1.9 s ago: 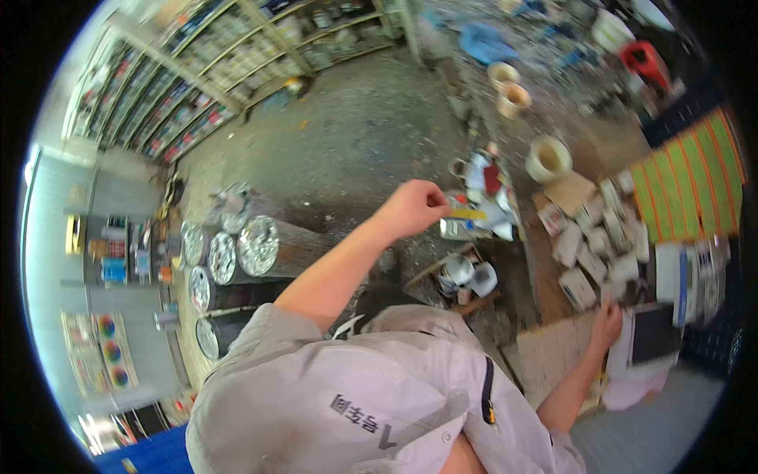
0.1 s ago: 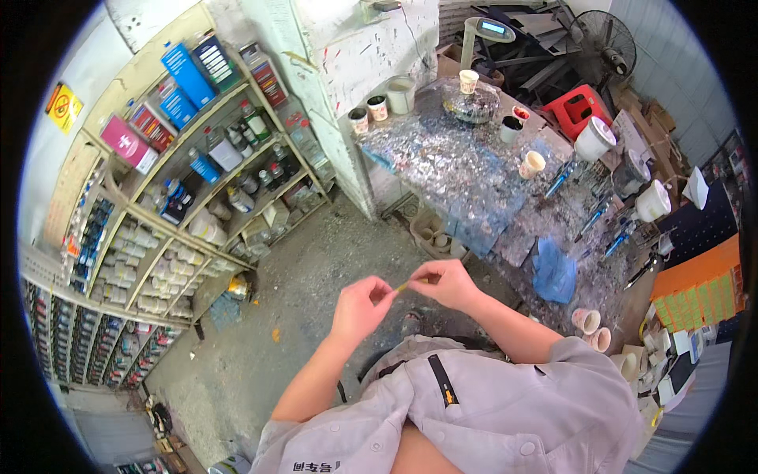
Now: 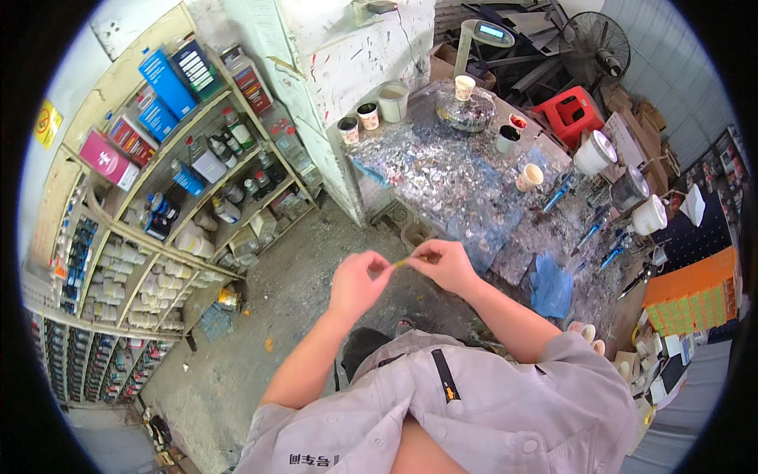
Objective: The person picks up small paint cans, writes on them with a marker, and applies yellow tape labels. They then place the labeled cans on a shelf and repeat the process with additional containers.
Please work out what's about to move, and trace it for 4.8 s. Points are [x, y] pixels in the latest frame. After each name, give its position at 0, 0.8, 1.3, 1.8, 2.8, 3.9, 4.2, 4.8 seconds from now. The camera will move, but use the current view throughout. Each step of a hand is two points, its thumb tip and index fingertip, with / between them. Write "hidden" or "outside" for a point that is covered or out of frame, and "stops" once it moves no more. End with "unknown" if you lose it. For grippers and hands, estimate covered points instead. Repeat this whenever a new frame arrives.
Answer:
yellow tape strip: [400, 263] [397, 116] [397, 112] [395, 107] [395, 107] [395, 107] [395, 107] [410, 114]
round white plastic lid: hidden hidden hidden hidden hidden [429, 251] [381, 300] [425, 247]
left hand: [392, 269]/[383, 269] [390, 117]/[384, 116] [382, 114]/[379, 109] [378, 108]/[377, 103] [353, 357]/[347, 350] [351, 368]/[350, 364] [338, 298]/[335, 297] [401, 108]/[398, 106]
right hand: [411, 262]/[415, 258] [404, 120]/[410, 120] [401, 116]/[412, 111] [413, 101]/[415, 97] [427, 280]/[430, 284] [433, 248]/[434, 251] [383, 295]/[382, 295] [426, 252]/[418, 248]

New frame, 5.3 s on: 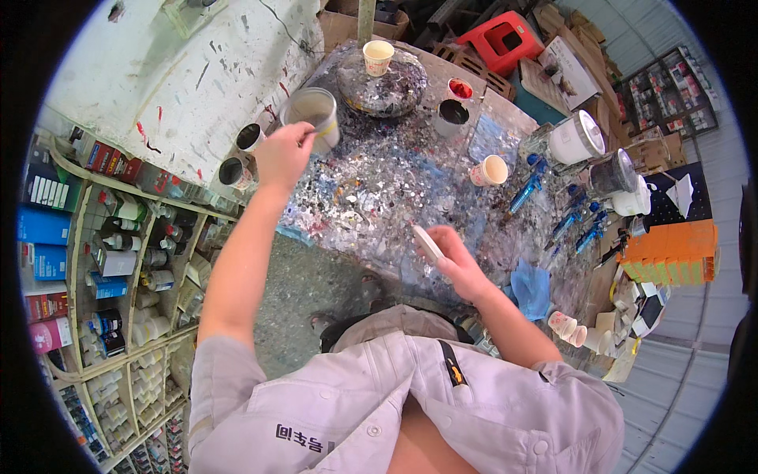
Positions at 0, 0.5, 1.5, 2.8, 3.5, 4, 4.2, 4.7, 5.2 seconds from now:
yellow tape strip: [328, 128] hidden hidden [300, 273] [181, 402] [150, 441] [140, 434] hidden hidden
white plastic paint cup: [313, 118] [352, 184] [367, 186] [287, 264] [171, 436] [146, 440] [137, 437] [131, 419] [118, 372]
round white plastic lid: [428, 243] [373, 173] [368, 180] [293, 241] [159, 430] [135, 436] [129, 433] [119, 414] [108, 369]
left hand: [312, 136]/[310, 130] [353, 218]/[351, 207] [364, 183]/[369, 143] [331, 282]/[262, 243] [184, 420]/[162, 436] [153, 429]/[138, 435] [142, 422]/[135, 439] [155, 429]/[149, 442] outside
right hand: [433, 257]/[424, 231] [364, 200]/[374, 147] [381, 189]/[381, 155] [313, 275]/[248, 234] [182, 448]/[142, 432] [146, 446]/[132, 449] [139, 444]/[124, 441] [130, 421]/[114, 413] [121, 377]/[105, 367]

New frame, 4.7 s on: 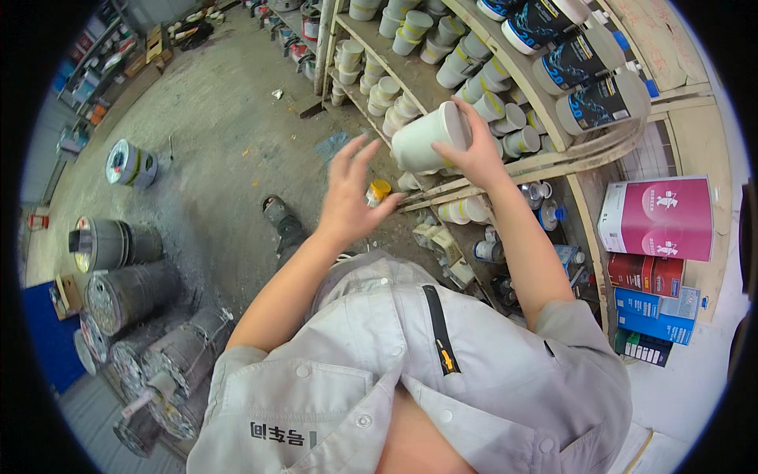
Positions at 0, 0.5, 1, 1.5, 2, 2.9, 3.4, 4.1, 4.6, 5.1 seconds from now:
white plastic paint cup: [426, 141] [452, 101] [469, 116] hidden hidden hidden hidden hidden hidden hidden
round white plastic lid: [456, 128] [472, 94] hidden hidden hidden hidden hidden hidden hidden hidden
blue and white paint can with mixing lid: hidden hidden hidden hidden [263, 15] [278, 28] [241, 34] [270, 30] [284, 31] [275, 24]
left hand: [388, 197]/[370, 147] [182, 273]/[179, 279] [196, 186]/[191, 187] [158, 193]/[159, 201] [163, 105]/[163, 104] [139, 120]/[144, 117] [141, 114]/[146, 112] [139, 118]/[143, 116] [141, 119]/[144, 117] [145, 121]/[148, 119]
right hand: [435, 150]/[457, 99] [446, 101]/[474, 87] [466, 116]/[489, 104] [333, 81]/[344, 73] [261, 52]/[264, 68] [295, 37]/[292, 39] [252, 50]/[253, 54] [276, 40]/[278, 43] [292, 34]/[293, 43] [284, 16]/[281, 20]

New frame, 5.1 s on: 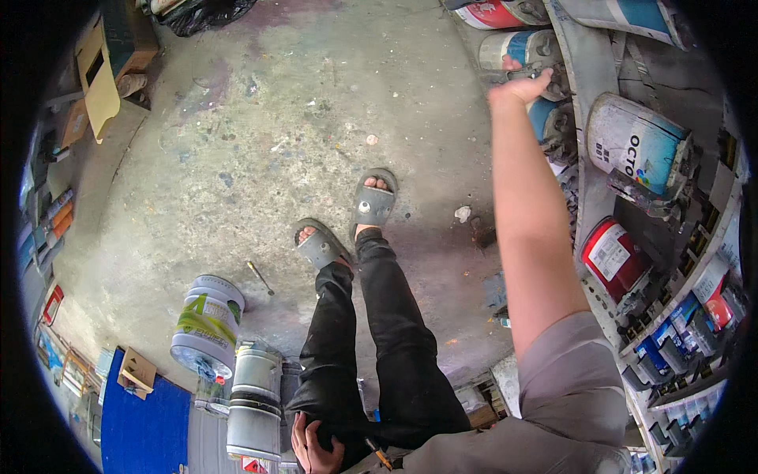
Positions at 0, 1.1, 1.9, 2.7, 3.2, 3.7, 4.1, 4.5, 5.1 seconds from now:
blue and white paint can with mixing lid: [516, 55] [517, 59] [522, 71] [522, 71] [522, 71] [522, 71] hidden hidden hidden
left hand: [331, 441]/[317, 423] [332, 438]/[307, 423] [328, 426]/[313, 414] [327, 427]/[324, 419] [346, 433]/[342, 425] [319, 414]/[310, 405] [278, 348]/[272, 334] [237, 331]/[229, 323] [440, 428]/[432, 428]
right hand: [547, 71]/[525, 59] [527, 59]/[519, 86] [478, 88]/[488, 102] [386, 332]/[413, 301] [391, 329]/[426, 303] [400, 329]/[415, 311] [428, 403]/[421, 405] [325, 439]/[309, 439] [322, 451]/[304, 448]

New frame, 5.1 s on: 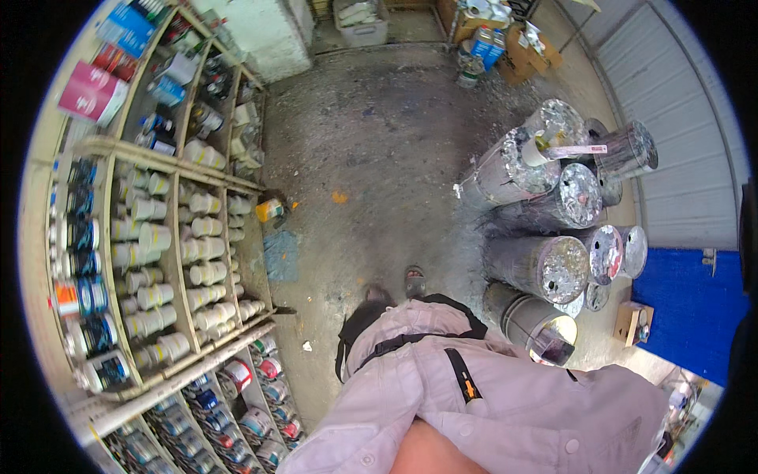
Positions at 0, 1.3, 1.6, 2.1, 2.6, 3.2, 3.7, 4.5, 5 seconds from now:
left hand: [337, 349]/[344, 352] [357, 105]/[352, 111] [380, 83]/[374, 91] [460, 26]/[456, 31] [465, 44]/[461, 49] [511, 24]/[509, 26] outside outside outside
right hand: [490, 306]/[498, 321] [485, 88]/[488, 104] [495, 56]/[498, 67] [538, 45]/[540, 54] [568, 25]/[567, 29] outside outside outside outside

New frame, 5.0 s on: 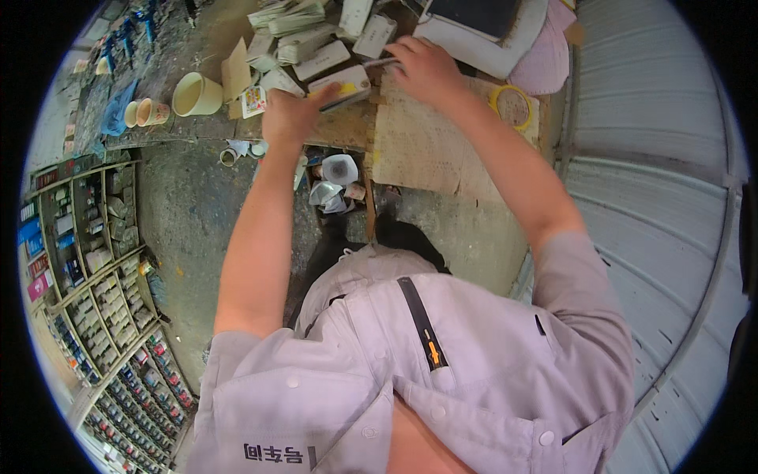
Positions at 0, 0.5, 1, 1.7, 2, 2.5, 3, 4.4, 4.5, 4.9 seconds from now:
white marker pen: [380, 62] [366, 44] [438, 54] [523, 123] [555, 159] [527, 216] [523, 218] [500, 216] [503, 215] [499, 220]
worn open notebook: [438, 142] [438, 142] [438, 142] [438, 142] [458, 131] [475, 144] [470, 141] [478, 143] [478, 143] [499, 145]
left hand: [339, 92]/[294, 107] [353, 128]/[345, 119] [463, 196]/[478, 173] [459, 193]/[473, 174] [457, 185]/[460, 177] [449, 167]/[444, 161] [437, 167]/[428, 165] [432, 180]/[428, 171] [432, 177]/[429, 168] [483, 149]/[472, 143]
right hand: [401, 65]/[393, 44] [382, 59]/[352, 45] [422, 70]/[433, 61] [459, 103]/[462, 90] [526, 149]/[531, 139] [511, 202]/[511, 202] [502, 200]/[501, 205] [483, 197]/[494, 192] [486, 197]/[497, 192] [479, 203]/[494, 194]

